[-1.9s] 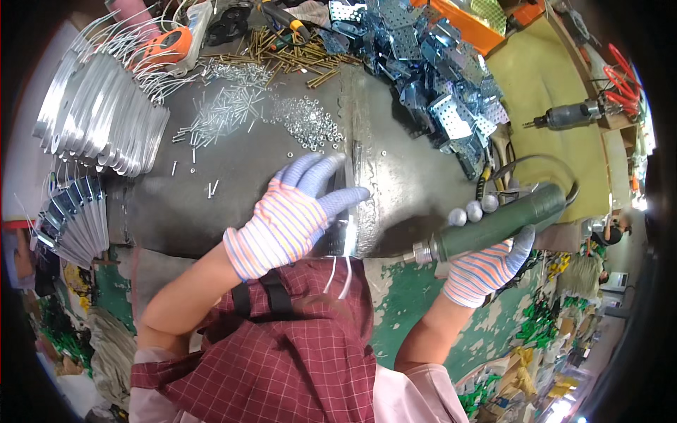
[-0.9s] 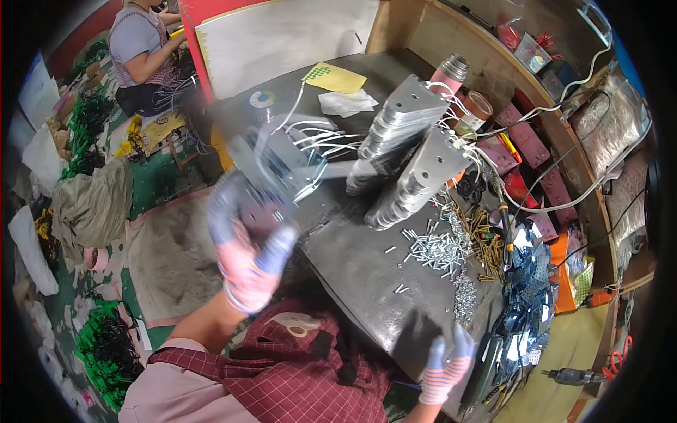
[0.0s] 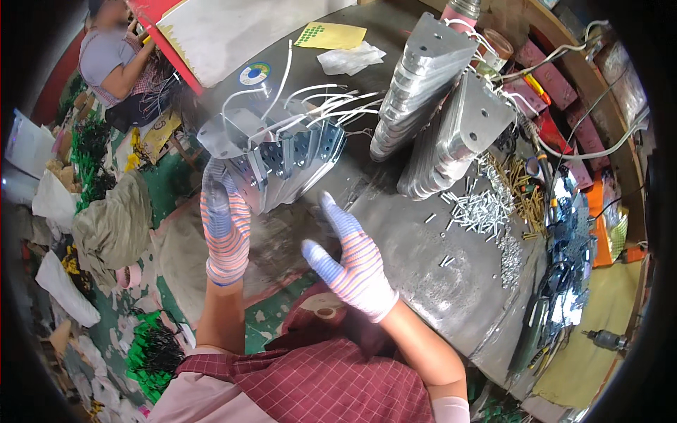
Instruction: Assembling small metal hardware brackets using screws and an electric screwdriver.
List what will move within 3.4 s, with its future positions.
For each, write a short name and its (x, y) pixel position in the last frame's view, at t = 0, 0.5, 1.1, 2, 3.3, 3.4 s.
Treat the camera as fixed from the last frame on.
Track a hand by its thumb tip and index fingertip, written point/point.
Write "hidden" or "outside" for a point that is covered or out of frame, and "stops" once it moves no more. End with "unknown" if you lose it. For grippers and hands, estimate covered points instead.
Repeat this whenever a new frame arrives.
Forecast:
fanned stack of bracketed metal plates: (291, 161) (293, 161) (286, 160) (286, 160) (247, 49) (248, 46)
left hand: (215, 183)/(215, 159) (205, 184)/(221, 177) (235, 124)/(225, 107) (239, 93)/(261, 81) (213, 60)/(237, 55) (214, 58)/(237, 52)
right hand: (310, 248)/(325, 197) (277, 247)/(311, 183) (326, 224)/(333, 195) (320, 232)/(326, 207) (232, 99)/(268, 78) (232, 95)/(269, 73)

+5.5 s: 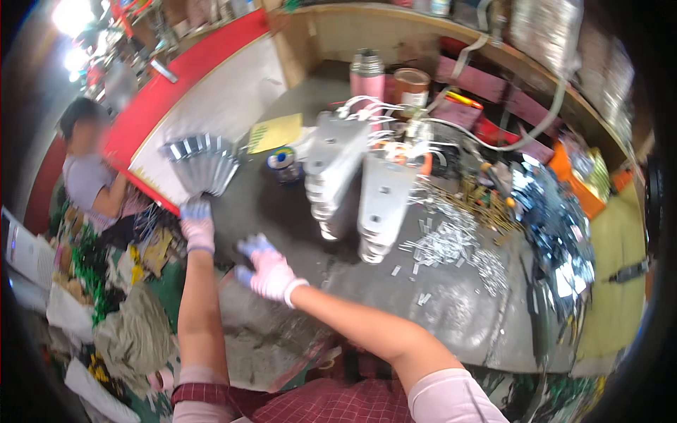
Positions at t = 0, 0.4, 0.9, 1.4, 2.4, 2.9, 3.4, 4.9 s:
tapered metal plate with white wires: hidden hidden hidden (464, 336) (455, 350) (442, 359) (393, 330) (384, 336)
perforated blue metal bracket: hidden hidden hidden hidden (498, 336) (458, 330) (395, 297) (386, 303)
left hand: (181, 208)/(187, 198) (266, 208)/(260, 188) (404, 207)/(376, 176) (465, 343)/(466, 327) (459, 339)/(467, 326) (451, 344)/(457, 336) (380, 308)/(397, 303) (373, 317)/(386, 311)
right hand: (239, 270)/(244, 242) (447, 348)/(446, 336) (445, 389)/(448, 374) (533, 314)/(521, 307) (492, 330)/(502, 324) (472, 323)/(481, 318) (445, 311)/(447, 305) (435, 307)/(429, 300)

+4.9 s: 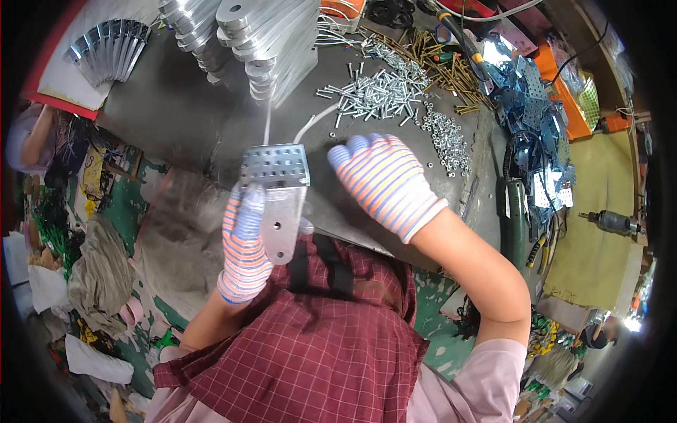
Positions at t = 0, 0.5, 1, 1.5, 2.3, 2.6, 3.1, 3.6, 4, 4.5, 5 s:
green electric screwdriver: (514, 222) (514, 222) (514, 222) (514, 222) (514, 222) (514, 222) (514, 222) (514, 222) (514, 222) (514, 222) (538, 241)
tapered metal plate with white wires: (279, 217) (382, 212) (400, 196) (490, 250) (455, 248) (444, 245) (424, 240) (428, 240) (425, 242) (431, 234) (422, 244)
perforated blue metal bracket: (276, 166) (393, 184) (413, 167) (502, 228) (464, 217) (450, 209) (430, 205) (436, 206) (432, 208) (444, 206) (441, 215)
perforated blue metal bracket: hidden hidden hidden hidden (402, 207) (415, 197) (427, 212) (432, 213) (426, 212) (441, 204) (437, 210)
left hand: (256, 189)/(280, 180) (388, 217)/(384, 207) (412, 198)/(424, 181) (514, 118)/(500, 88) (388, 224)/(412, 195) (403, 193)/(400, 184) (415, 194)/(409, 187) (425, 203)/(418, 194) (419, 200)/(411, 190) (433, 227)/(433, 213) (435, 234)/(438, 220)
right hand: (355, 173)/(345, 163) (388, 215)/(396, 201) (389, 246)/(423, 188) (482, 266)/(519, 251) (458, 274)/(490, 241) (454, 267)/(476, 223) (426, 267)/(453, 222) (430, 268)/(460, 227) (426, 270)/(456, 230) (423, 261)/(458, 230) (535, 248)/(546, 231)

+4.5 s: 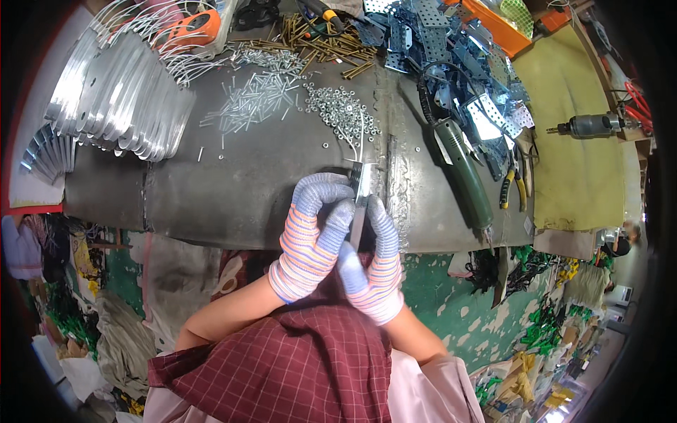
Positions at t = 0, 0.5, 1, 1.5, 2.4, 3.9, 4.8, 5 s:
green electric screwdriver: (463, 176) (497, 178) (450, 230) (452, 227) stops
tapered metal plate with white wires: (360, 214) (353, 227) (348, 232) stops
perforated blue metal bracket: (365, 180) (366, 190) (365, 193) stops
right hand: (350, 246)/(373, 203) (495, 187)/(504, 164) (501, 229)/(475, 194) (493, 228)/(476, 192) (495, 225)/(477, 198) (491, 226)/(479, 200) (492, 221)/(477, 191) (492, 221)/(477, 190)

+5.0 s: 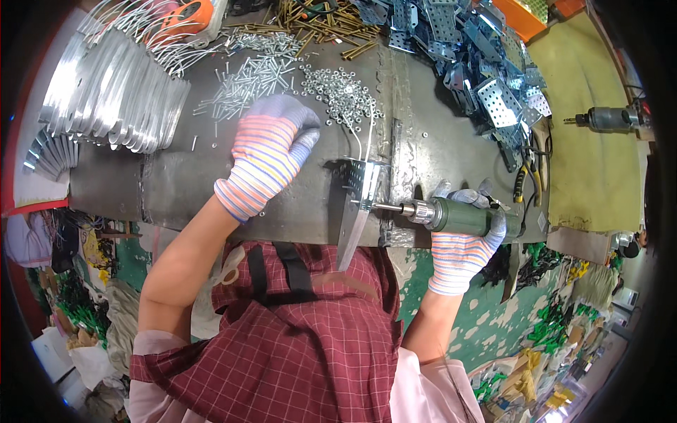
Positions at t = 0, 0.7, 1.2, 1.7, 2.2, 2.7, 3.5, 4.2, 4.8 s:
green electric screwdriver: (463, 218) (463, 218) (463, 218) (469, 223) (459, 212) (457, 211) (478, 231) stops
tapered metal plate with white wires: (353, 224) (355, 224) (353, 225) (347, 225) (336, 223) (337, 223) (379, 188) (373, 189) (369, 189)
perforated blue metal bracket: (372, 184) (372, 184) (370, 183) (365, 181) (343, 181) (343, 181) (380, 223) (380, 223) (374, 225)
perforated blue metal bracket: (354, 180) (355, 179) (354, 179) (350, 178) (327, 181) (329, 181) (365, 222) stops
left hand: (311, 134)/(313, 117) (329, 198)/(343, 187) (342, 204)/(349, 197) (343, 206)/(336, 196) (330, 229)/(313, 193) (333, 229)/(318, 192) (324, 138)/(322, 120) (349, 204)/(361, 193) (355, 212)/(353, 204)
right hand: (505, 216)/(490, 182) (505, 218)/(491, 197) (503, 219)/(489, 196) (508, 235)/(505, 196) (491, 214)/(485, 178) (491, 213)/(480, 193) (516, 238)/(502, 194) (513, 229)/(499, 210) (510, 231)/(503, 212)

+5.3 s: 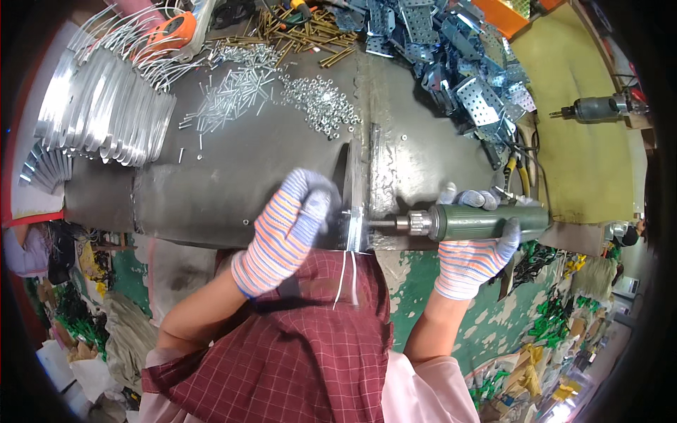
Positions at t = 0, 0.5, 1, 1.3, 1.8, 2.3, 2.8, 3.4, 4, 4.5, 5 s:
green electric screwdriver: (476, 222) (437, 143) (451, 163) stops
tapered metal plate with white wires: (355, 192) (320, 172) (102, 235) (138, 218) (114, 207) hidden hidden (93, 212) stops
perforated blue metal bracket: (360, 228) (340, 164) hidden hidden hidden hidden hidden hidden hidden hidden hidden
tapered metal plate with white wires: hidden hidden hidden hidden hidden hidden (43, 174) (228, 209) (191, 218) (159, 206) (231, 246)
perforated blue metal bracket: hidden hidden hidden hidden hidden hidden hidden (511, 59) (320, 188) (287, 209) (231, 195)
left hand: (334, 202)/(335, 189) (309, 211)/(300, 190) (124, 238)/(108, 235) (149, 219)/(122, 214) (119, 200)/(98, 198) (78, 121)/(69, 113) (84, 193)/(75, 165) (212, 204)/(231, 174) (155, 208)/(192, 183) (153, 221)/(159, 187) (223, 229)/(246, 206)
right hand: (522, 227)/(507, 191) (443, 173)/(459, 127) (255, 264)/(243, 218) (259, 250)/(248, 224) (317, 212)/(314, 199) (273, 256)/(262, 235) (501, 82)/(505, 71) (518, 68)/(516, 52) (328, 178)/(338, 170) (302, 195)/(310, 175) (247, 184)/(241, 167)

